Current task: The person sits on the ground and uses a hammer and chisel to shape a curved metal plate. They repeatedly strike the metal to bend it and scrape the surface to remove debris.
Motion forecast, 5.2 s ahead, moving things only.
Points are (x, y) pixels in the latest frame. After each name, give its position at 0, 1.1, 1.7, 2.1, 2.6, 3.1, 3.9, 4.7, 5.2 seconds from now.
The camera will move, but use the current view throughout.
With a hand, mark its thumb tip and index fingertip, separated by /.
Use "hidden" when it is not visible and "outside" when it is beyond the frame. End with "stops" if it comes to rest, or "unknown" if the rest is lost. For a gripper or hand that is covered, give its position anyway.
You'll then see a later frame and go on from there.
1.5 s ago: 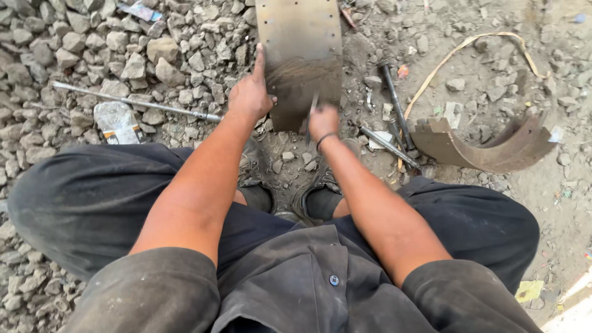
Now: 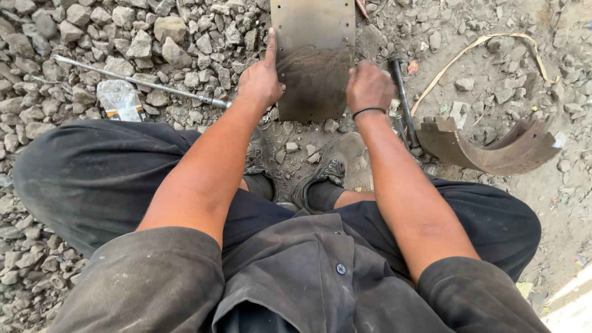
flat steel chisel: (354, 70) (357, 70) (338, 73) (353, 68) (347, 66) (356, 61) (350, 65) (321, 83) (327, 93)
left hand: (282, 88)/(265, 27) (282, 88)/(265, 28) (282, 90)/(266, 29) (280, 90)/(265, 30) (289, 93)/(263, 30) stops
right hand: (356, 67)/(364, 72) (352, 70)/(359, 73) (344, 72)/(348, 73) (350, 70)/(355, 73) (348, 67)/(352, 69) (349, 64)/(356, 69) (351, 66)/(358, 70) (326, 82)/(334, 88) (332, 90)/(328, 98)

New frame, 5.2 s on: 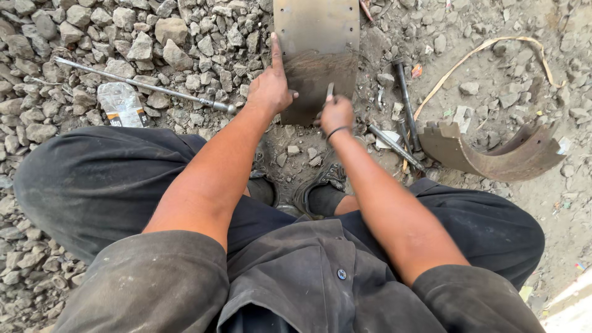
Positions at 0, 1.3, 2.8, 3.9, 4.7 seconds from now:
flat steel chisel: (329, 95) (338, 70) (337, 86) (336, 80) (331, 78)
right hand: (334, 92)/(331, 101) (338, 74)/(333, 82) (342, 82)/(335, 90) (342, 70)/(338, 80) (335, 75)/(331, 85)

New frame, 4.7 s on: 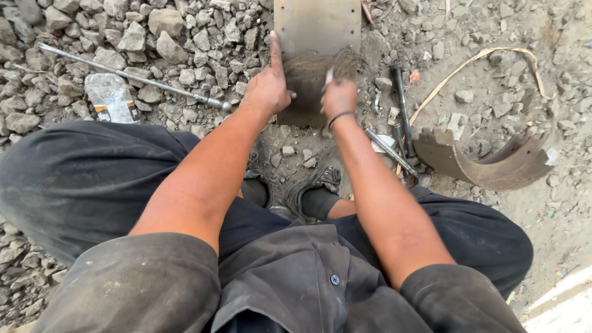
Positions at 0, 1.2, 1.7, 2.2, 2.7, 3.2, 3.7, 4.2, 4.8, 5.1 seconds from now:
flat steel chisel: (328, 80) (324, 101) (333, 99) (354, 100) (352, 91) (327, 93) (303, 92) (305, 87) (326, 93) (298, 88)
right hand: (333, 76)/(329, 86) (333, 99)/(338, 104) (335, 96)/(342, 102) (341, 100)/(349, 104) (341, 90)/(348, 95) (324, 94)/(330, 99) (313, 92)/(320, 96) (315, 91)/(323, 95) (315, 91)/(323, 96) (305, 90)/(312, 95)

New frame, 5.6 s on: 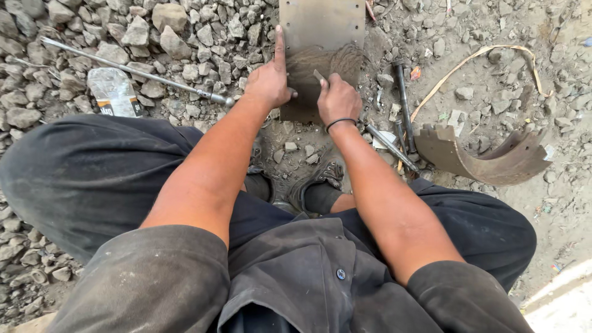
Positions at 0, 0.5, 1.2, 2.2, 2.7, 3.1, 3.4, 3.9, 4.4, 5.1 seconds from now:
flat steel chisel: (321, 79) (295, 92) (327, 87) (337, 90) (338, 107) (336, 115) (338, 115) (346, 112) stops
right hand: (313, 81)/(320, 86) (304, 86)/(308, 91) (325, 94)/(327, 99) (337, 96)/(343, 102) (338, 105)/(343, 113) (336, 116)/(338, 124) (339, 117)/(341, 123) (347, 114)/(347, 122) (348, 110)/(346, 119) (348, 104)/(345, 113)

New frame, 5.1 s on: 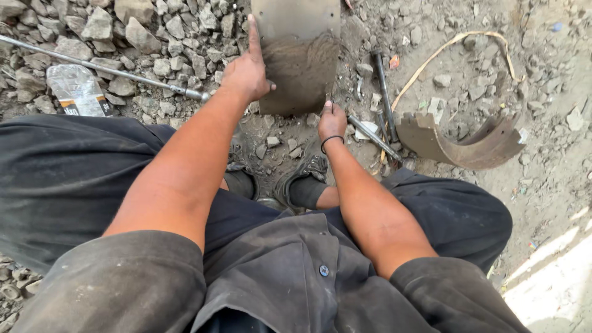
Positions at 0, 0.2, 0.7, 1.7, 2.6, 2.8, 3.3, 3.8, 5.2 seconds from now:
curved metal brake shoe plate with rivet holes: (297, 45) (298, 51) (297, 48) (298, 51) (297, 51) (297, 51) (297, 51) (298, 44) (339, 34)
flat steel chisel: (328, 99) (328, 96) (324, 98) (315, 130) (307, 122) (303, 124) (296, 117) (300, 117) (368, 79)
left hand: (271, 88)/(243, 17) (272, 87)/(244, 17) (271, 86)/(243, 17) (272, 87)/(244, 18) (271, 86)/(244, 17) (272, 87)/(244, 18) (271, 87)/(243, 17) (271, 87)/(242, 16) (338, 64)/(323, 48)
right hand: (328, 95)/(327, 105) (326, 93)/(323, 105) (322, 96)/(321, 106) (314, 113)/(310, 114) (307, 105)/(306, 106) (301, 103)/(301, 103) (296, 98)/(295, 101) (298, 98)/(297, 100) (368, 74)/(367, 79)

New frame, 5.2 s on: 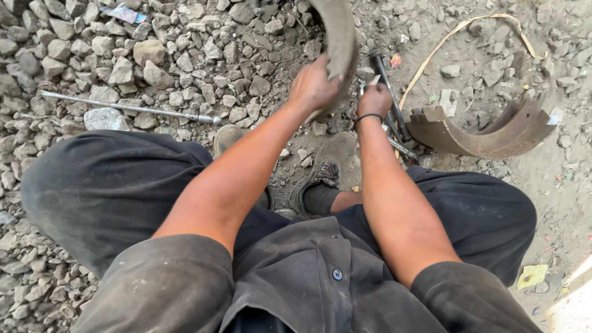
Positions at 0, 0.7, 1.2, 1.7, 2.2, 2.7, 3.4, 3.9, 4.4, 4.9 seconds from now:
curved metal brake shoe plate with rivet holes: (337, 46) (333, 50) (330, 47) (281, 57) (281, 60) (287, 65) (280, 76) (279, 71) (279, 69) (278, 73)
flat steel chisel: (373, 82) (322, 89) (348, 84) (340, 82) (328, 77) (291, 129) (324, 88) (317, 80) (313, 86) (309, 82)
left hand: (339, 73)/(324, 61) (318, 65)/(311, 69) (314, 69)/(310, 67) (242, 62)/(245, 70) (236, 45)/(243, 51) (279, 20)/(269, 21) (276, 52)/(253, 35) (294, 111)/(273, 41) stops
right hand: (373, 78)/(372, 82) (319, 92)/(321, 98) (345, 85)/(345, 88) (339, 80)/(336, 75) (325, 77)/(326, 76) (298, 112)/(298, 114) (322, 90)/(327, 78) (316, 87)/(319, 73) (311, 91)/(311, 72) (309, 83)/(308, 67)

